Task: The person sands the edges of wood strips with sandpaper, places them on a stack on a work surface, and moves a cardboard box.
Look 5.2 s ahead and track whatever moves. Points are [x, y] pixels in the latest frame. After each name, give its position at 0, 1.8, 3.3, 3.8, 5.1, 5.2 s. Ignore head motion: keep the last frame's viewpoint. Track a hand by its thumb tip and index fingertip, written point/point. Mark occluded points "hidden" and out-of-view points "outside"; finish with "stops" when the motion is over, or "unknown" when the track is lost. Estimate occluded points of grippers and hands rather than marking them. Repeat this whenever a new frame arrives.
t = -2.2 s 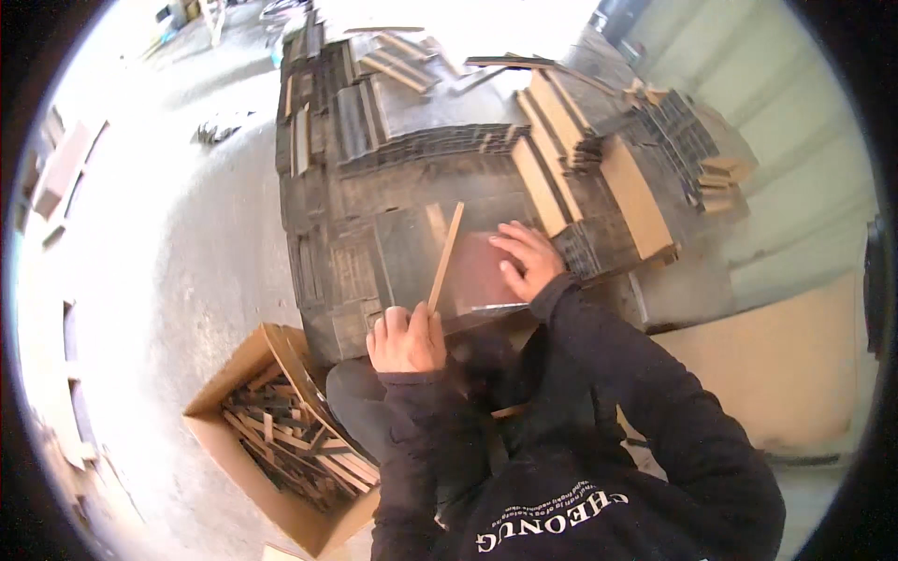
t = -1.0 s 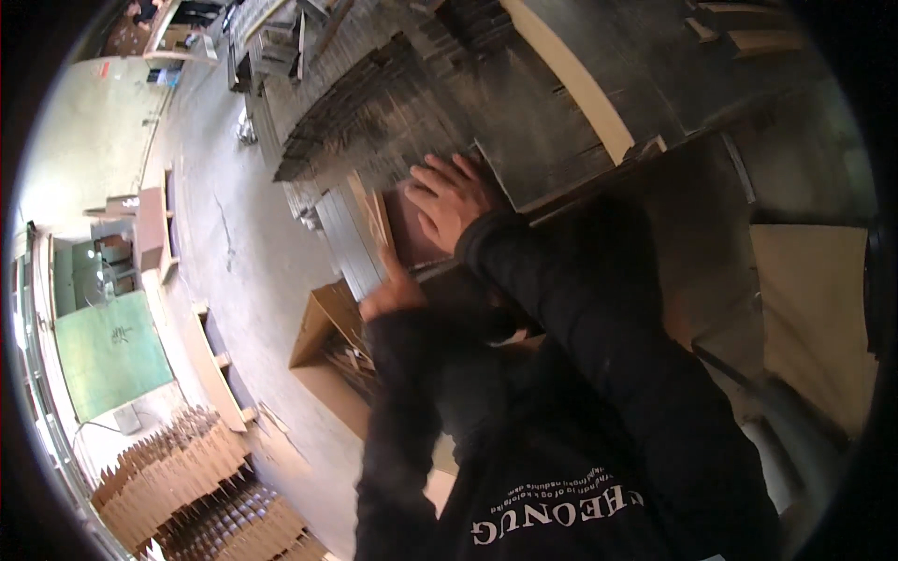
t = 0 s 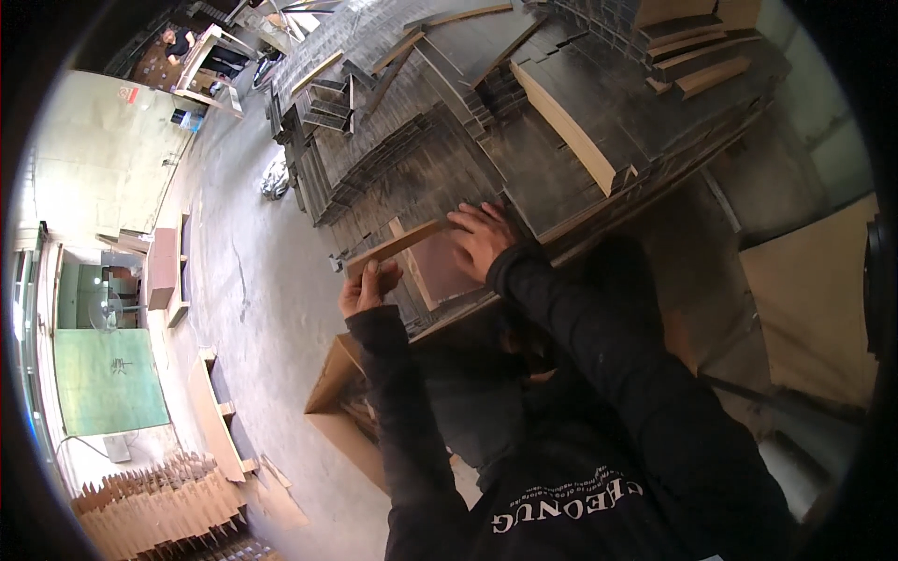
reddish-brown sandpaper sheet: [446, 264] [437, 264] [457, 227] [451, 240] [458, 253] [458, 253]
thin wood strip: [397, 245] [356, 412] hidden hidden hidden hidden
brown cardboard box with flat top: hidden hidden [487, 520] [524, 498] [629, 391] [638, 403]
left hand: [372, 260]/[374, 254] [339, 412]/[321, 404] [406, 331]/[371, 339] [512, 472]/[495, 479] unknown
right hand: [460, 250]/[452, 233] [451, 249]/[440, 231] [487, 248]/[458, 208] [492, 260]/[459, 221] [676, 461]/[679, 465] [687, 456]/[681, 452]

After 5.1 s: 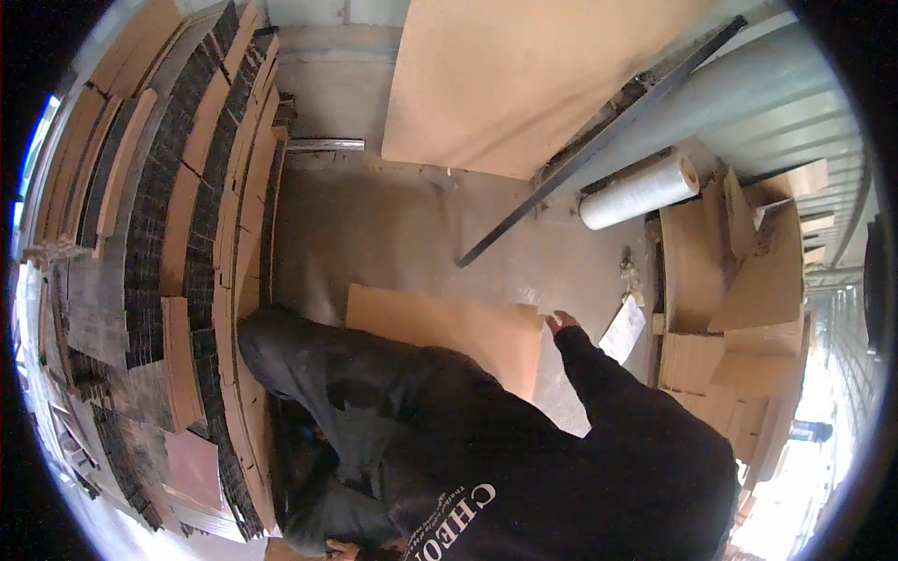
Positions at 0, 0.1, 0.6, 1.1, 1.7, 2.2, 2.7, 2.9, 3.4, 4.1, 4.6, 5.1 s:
reddish-brown sandpaper sheet: [194, 467] [194, 467] [194, 467] [194, 467] [194, 467] [194, 467] [194, 467] [194, 467] [194, 467] [207, 466] [216, 465] [268, 499]
brown cardboard box with flat top: [449, 334] [467, 330] [432, 335] [426, 335] [439, 329] [449, 308] [421, 311] stops
right hand: [547, 318]/[556, 312] [551, 303]/[544, 306] [534, 308]/[533, 310] [525, 309]/[522, 308] [523, 313]/[523, 318] [529, 286]/[539, 302] [424, 225]/[436, 205] [348, 298]/[344, 274] [244, 464]/[207, 464] unknown

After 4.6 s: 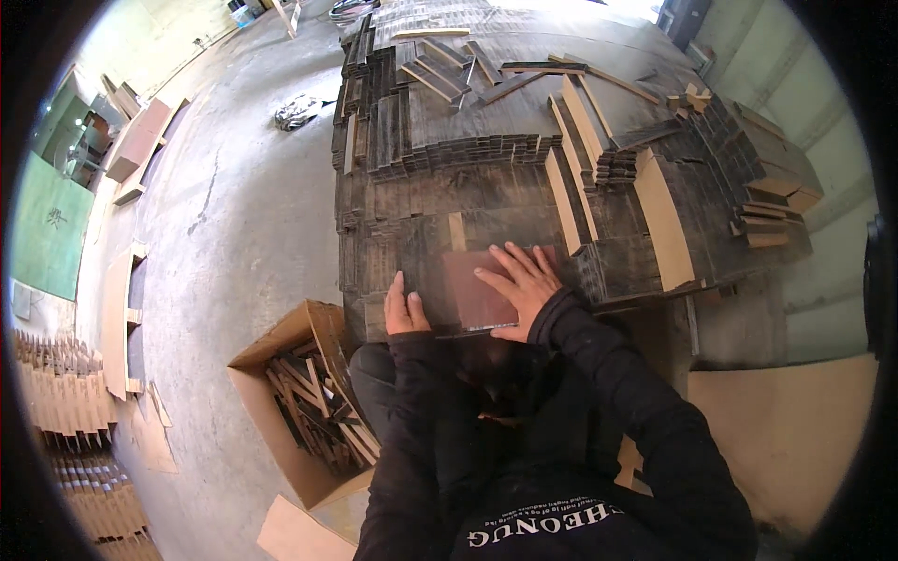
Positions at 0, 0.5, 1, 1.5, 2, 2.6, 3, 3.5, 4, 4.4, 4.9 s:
reddish-brown sandpaper sheet: [495, 288] [541, 388] [594, 351] [468, 266] [463, 270] [468, 276] [468, 276] [468, 276] [458, 275] [450, 276] [447, 284]
thin wood strip: hidden hidden hidden hidden hidden hidden hidden [644, 216] [365, 307] [418, 288] [422, 268]
left hand: [412, 294]/[397, 274] [441, 328]/[434, 276] [434, 316]/[403, 268] [426, 310]/[413, 283] [426, 309]/[409, 279] [656, 285]/[670, 227] [644, 264]/[650, 212] [621, 265]/[623, 221] [392, 357]/[378, 323] [408, 333]/[402, 299] [390, 305]/[404, 272]
right hand: [498, 329]/[482, 270] [570, 407]/[550, 377] [612, 389]/[610, 354] [453, 313]/[455, 256] [452, 306]/[456, 253] [564, 438]/[558, 432] [611, 407]/[609, 397] [580, 424]/[577, 414] [479, 270]/[473, 250] stops

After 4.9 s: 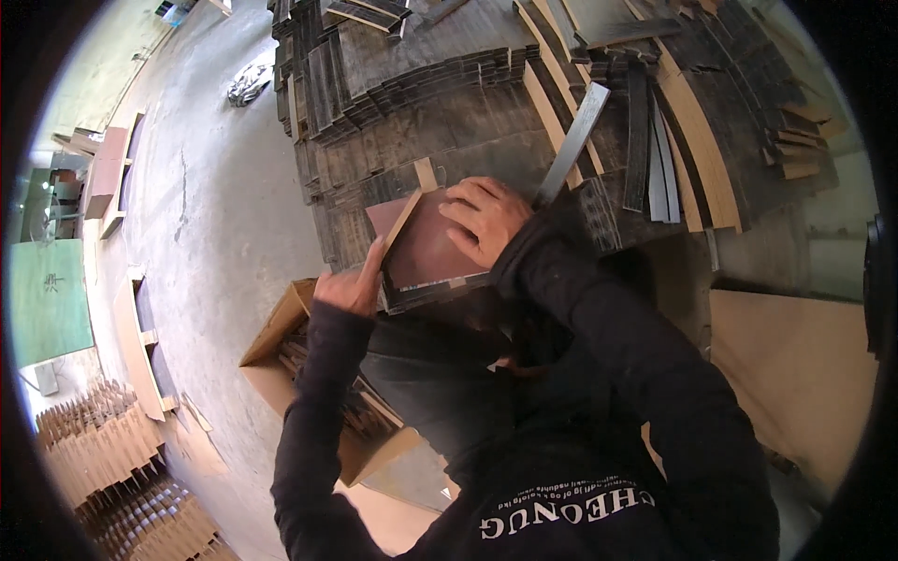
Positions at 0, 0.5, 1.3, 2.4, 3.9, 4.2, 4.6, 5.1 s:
reddish-brown sandpaper sheet: [428, 244] [433, 237] [434, 230] [431, 234] [465, 199] [467, 188] [487, 182] [485, 186]
thin wood strip: [397, 229] [393, 176] [413, 211] [399, 244] hidden hidden hidden hidden
left hand: [371, 277]/[377, 238] [381, 223]/[381, 186] [420, 247]/[400, 207] [410, 287]/[392, 255] [423, 287]/[385, 258] [428, 279]/[399, 241] [443, 277]/[402, 240] [440, 276]/[398, 239]
right hand: [458, 227]/[449, 206] [459, 226]/[452, 204] [463, 222]/[455, 202] [453, 220]/[454, 206] [489, 238]/[485, 167] [494, 215]/[492, 156] [525, 203]/[503, 157] [523, 206]/[503, 167]

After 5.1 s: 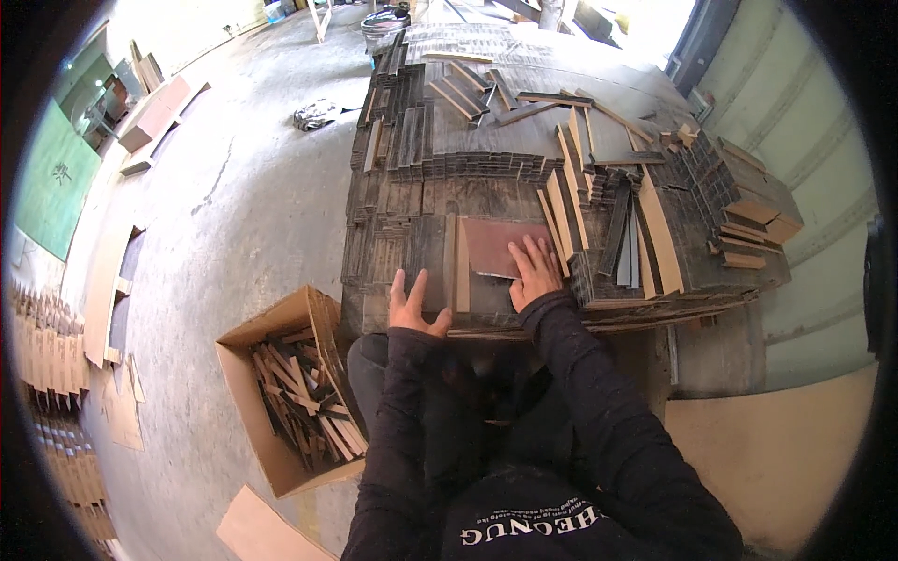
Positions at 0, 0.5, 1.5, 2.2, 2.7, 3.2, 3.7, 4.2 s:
short light wood strip: hidden hidden hidden hidden [550, 229] [521, 207] [490, 149] [545, 84]
left hand: [448, 312]/[427, 270] [462, 298]/[451, 272] [449, 279]/[420, 259] [418, 286]/[401, 267] [477, 274]/[459, 242] [526, 223]/[516, 215] [482, 150]/[483, 153] [571, 143]/[554, 107]
right hand: [525, 277]/[518, 244] [513, 279]/[521, 242] [556, 335]/[555, 308] [594, 403]/[604, 380] [603, 381]/[609, 360] [617, 380]/[616, 363] [588, 378]/[589, 367] [578, 371]/[579, 364]

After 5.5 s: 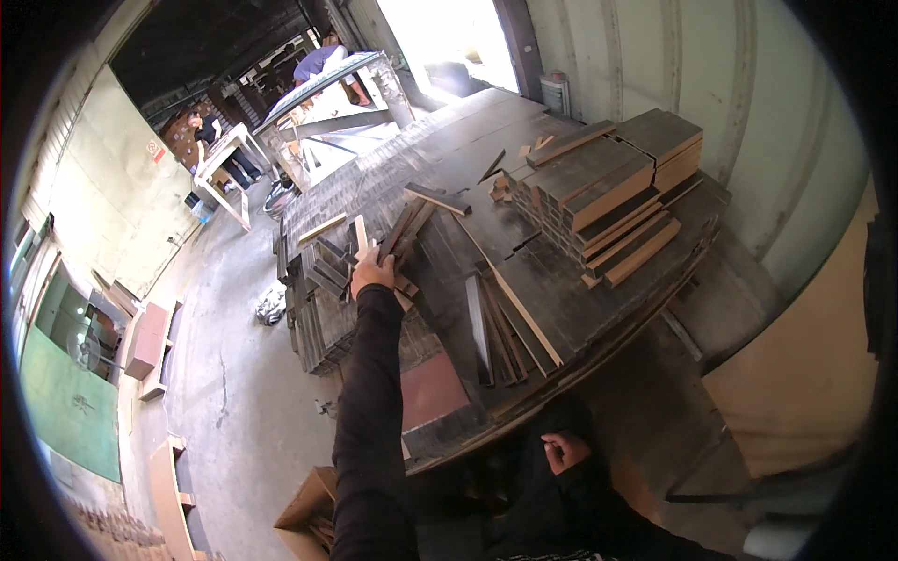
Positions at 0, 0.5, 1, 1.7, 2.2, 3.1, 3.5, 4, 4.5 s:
bunch of dark wood strips: [497, 330] [497, 330] [497, 330] [497, 330] [497, 330] [497, 330] [496, 330] [448, 241] [435, 246]
left hand: [389, 258]/[373, 245] [408, 263]/[394, 243] [450, 315]/[436, 276] [423, 294]/[419, 262] [380, 290]/[371, 264] [503, 348]/[466, 309] [499, 366]/[469, 318] [453, 289]/[420, 237] [504, 407]/[465, 364]
right hand: [546, 445]/[545, 438] [547, 445]/[546, 438] [548, 448]/[548, 440] [548, 446]/[548, 439] [546, 448]/[547, 443] [547, 446]/[548, 440] [547, 444]/[546, 437] [553, 431]/[552, 423] [550, 385]/[585, 351]

